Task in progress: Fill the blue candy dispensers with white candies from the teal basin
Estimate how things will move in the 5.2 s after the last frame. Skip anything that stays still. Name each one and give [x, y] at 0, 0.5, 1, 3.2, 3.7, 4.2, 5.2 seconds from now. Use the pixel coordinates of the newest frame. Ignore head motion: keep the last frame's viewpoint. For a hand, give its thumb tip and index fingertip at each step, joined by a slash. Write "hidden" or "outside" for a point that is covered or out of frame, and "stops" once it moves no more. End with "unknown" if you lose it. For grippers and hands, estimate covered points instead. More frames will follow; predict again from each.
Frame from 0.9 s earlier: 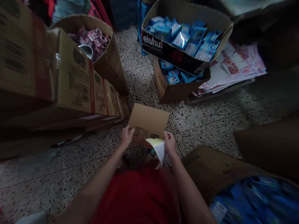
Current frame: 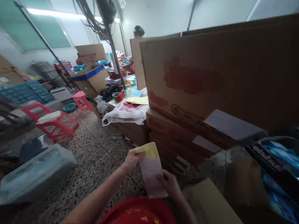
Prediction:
white label sheet with yellow backing: [151, 170] [108, 124] [119, 126] [132, 106] [128, 103] [125, 99] hidden
white plastic bag with red print: [127, 114] [127, 114] [127, 114] [126, 108] [126, 106] [124, 104] [114, 103]
small white roll with rubber band: hidden hidden hidden hidden hidden [119, 103] [116, 119]
left hand: [147, 154]/[147, 152] [107, 124]/[107, 123] [116, 113]/[118, 113] [122, 95]/[123, 95] [122, 95]/[123, 96] [119, 99]/[121, 97] [113, 119]/[115, 119]
right hand: [157, 175]/[157, 178] [136, 130]/[137, 128] [127, 117]/[129, 120] [121, 103]/[121, 104] unknown

